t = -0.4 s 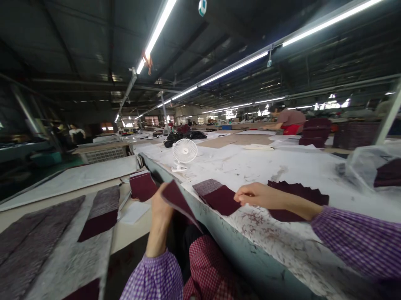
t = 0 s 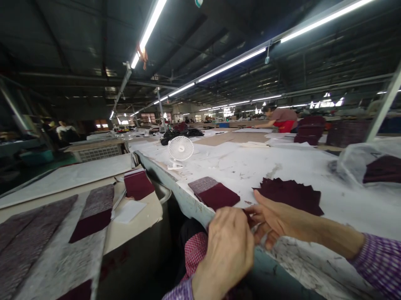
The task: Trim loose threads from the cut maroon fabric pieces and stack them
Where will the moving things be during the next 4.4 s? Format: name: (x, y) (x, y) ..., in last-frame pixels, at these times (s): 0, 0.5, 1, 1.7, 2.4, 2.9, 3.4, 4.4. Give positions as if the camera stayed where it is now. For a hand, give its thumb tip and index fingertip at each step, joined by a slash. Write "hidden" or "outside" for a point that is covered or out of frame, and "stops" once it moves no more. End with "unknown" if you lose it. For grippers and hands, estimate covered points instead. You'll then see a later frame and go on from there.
maroon fabric piece with grey strip: (248, 220) (269, 248) (281, 252) (281, 253) (260, 244) (280, 251) (276, 249) (271, 247)
left hand: (242, 224)/(247, 226) (246, 210)/(244, 215) (265, 217)/(273, 219) (269, 217)/(273, 223) (248, 214)/(254, 216) (261, 218)/(265, 219) (250, 217)/(253, 223) (236, 219)/(238, 223)
right hand: (251, 199)/(243, 220) (274, 230)/(268, 217) (286, 213)/(281, 218) (284, 218)/(279, 223) (282, 217)/(265, 216) (279, 220)/(268, 222) (282, 222)/(260, 221) (274, 217)/(247, 221)

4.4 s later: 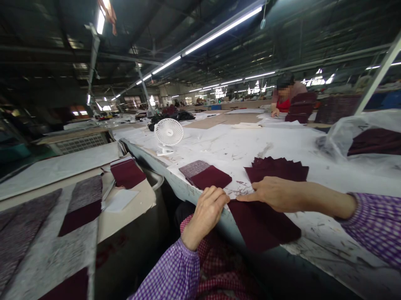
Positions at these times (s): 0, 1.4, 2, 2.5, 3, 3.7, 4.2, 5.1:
maroon fabric piece with grey strip: (262, 223) (276, 171) stops
maroon fabric piece with grey strip: (206, 175) (203, 172) (200, 172) (206, 175) (155, 169) (258, 218) (263, 214) (262, 215)
left hand: (227, 199)/(230, 202) (221, 183)/(222, 184) (210, 176)/(211, 178) (205, 171)/(202, 173) (157, 164)/(155, 170) (252, 192)/(254, 187) (255, 195)/(259, 194) (252, 192)/(259, 195)
right hand: (265, 194)/(238, 200) (279, 158)/(276, 155) (214, 174)/(213, 180) (216, 178)/(211, 176) (215, 181)/(212, 176) (265, 201)/(247, 185) (273, 187)/(267, 193) (273, 195)/(268, 199)

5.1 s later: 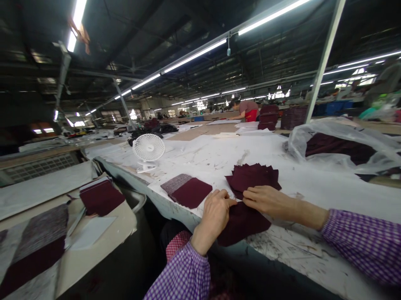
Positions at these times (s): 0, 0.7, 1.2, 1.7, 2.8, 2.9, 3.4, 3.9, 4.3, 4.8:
maroon fabric piece with grey strip: (242, 223) (245, 225) (240, 225) (238, 228) (238, 230) (237, 229) (238, 229) (241, 203) (251, 178) (251, 178)
left hand: (232, 201)/(239, 203) (234, 204)/(241, 205) (223, 204)/(227, 203) (216, 206)/(221, 207) (209, 208)/(212, 206) (201, 203)/(206, 203) (204, 204)/(209, 205) (205, 196)/(201, 191) (197, 190)/(200, 192) (175, 183)/(174, 184)
right hand: (251, 201)/(247, 205) (264, 197)/(251, 202) (247, 205)/(235, 207) (245, 204)/(227, 210) (233, 202)/(215, 209) (233, 201)/(213, 209) (232, 203)/(212, 204) (238, 185)/(238, 185) (249, 165)/(246, 160) (197, 189)/(196, 190)

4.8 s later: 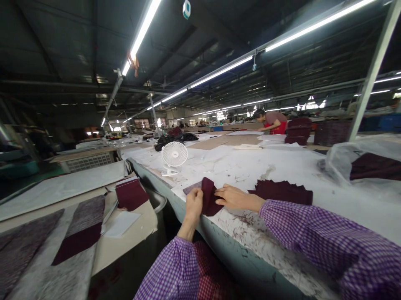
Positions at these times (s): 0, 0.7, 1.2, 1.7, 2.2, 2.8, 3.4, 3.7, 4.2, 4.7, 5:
maroon fabric piece with grey strip: (207, 196) (204, 195) (262, 239) (281, 258) (283, 260) (291, 258) (290, 258) (291, 259) (289, 258) (285, 258) (282, 256)
left hand: (198, 190)/(198, 191) (190, 185)/(192, 187) (261, 239)/(264, 240) (263, 221)/(267, 220) (265, 218)/(272, 223) (269, 225)/(275, 225) (268, 224)/(274, 223) (268, 224)/(274, 223) (270, 224)/(275, 227) (261, 226)/(264, 224) (259, 228)/(261, 227)
right hand: (218, 199)/(217, 200) (226, 190)/(228, 216) (263, 233)/(254, 218) (285, 228)/(278, 222) (284, 225)/(282, 227) (288, 220)/(288, 225) (289, 218)/(285, 223) (287, 218)/(286, 225) (293, 223)/(285, 224) (287, 225)/(273, 228) (288, 229)/(266, 230)

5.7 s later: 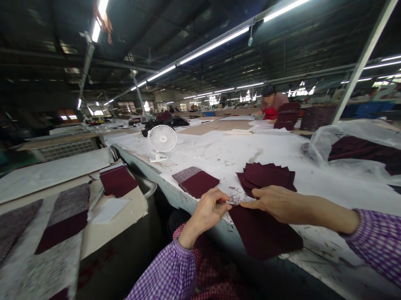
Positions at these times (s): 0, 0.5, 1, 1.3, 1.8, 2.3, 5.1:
maroon fabric piece with grey strip: (264, 232) (265, 230) (261, 196) (264, 181) (263, 175) (266, 172) (266, 172)
maroon fabric piece with grey strip: (195, 181) (195, 181) (195, 181) (195, 181) (194, 178) (193, 177) (228, 217)
left hand: (228, 203)/(231, 203) (222, 199)/(226, 203) (212, 191)/(212, 190) (209, 190)/(211, 191) (203, 188)/(207, 188) (196, 184)/(200, 184) (211, 183)/(220, 188)
right hand: (267, 203)/(240, 204) (252, 202)/(229, 208) (257, 178)/(254, 178) (263, 170)/(257, 169) (262, 183)/(254, 181) (217, 180)/(214, 182) (250, 201)/(234, 203)

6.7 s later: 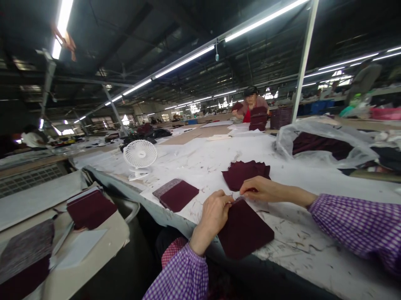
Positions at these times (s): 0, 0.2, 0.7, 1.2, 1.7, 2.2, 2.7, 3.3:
left hand: (229, 204)/(236, 203) (229, 203)/(235, 204) (229, 203)/(236, 205) (230, 203)/(234, 209) (222, 207)/(225, 210) (224, 212)/(225, 215) (213, 213)/(215, 217) (209, 212)/(211, 218)
right hand: (247, 194)/(242, 197) (246, 195)/(243, 200) (244, 197)/(247, 201) (250, 196)/(243, 200) (246, 203)/(234, 207) (246, 204)/(226, 210) (247, 204)/(222, 210) (241, 206)/(216, 212)

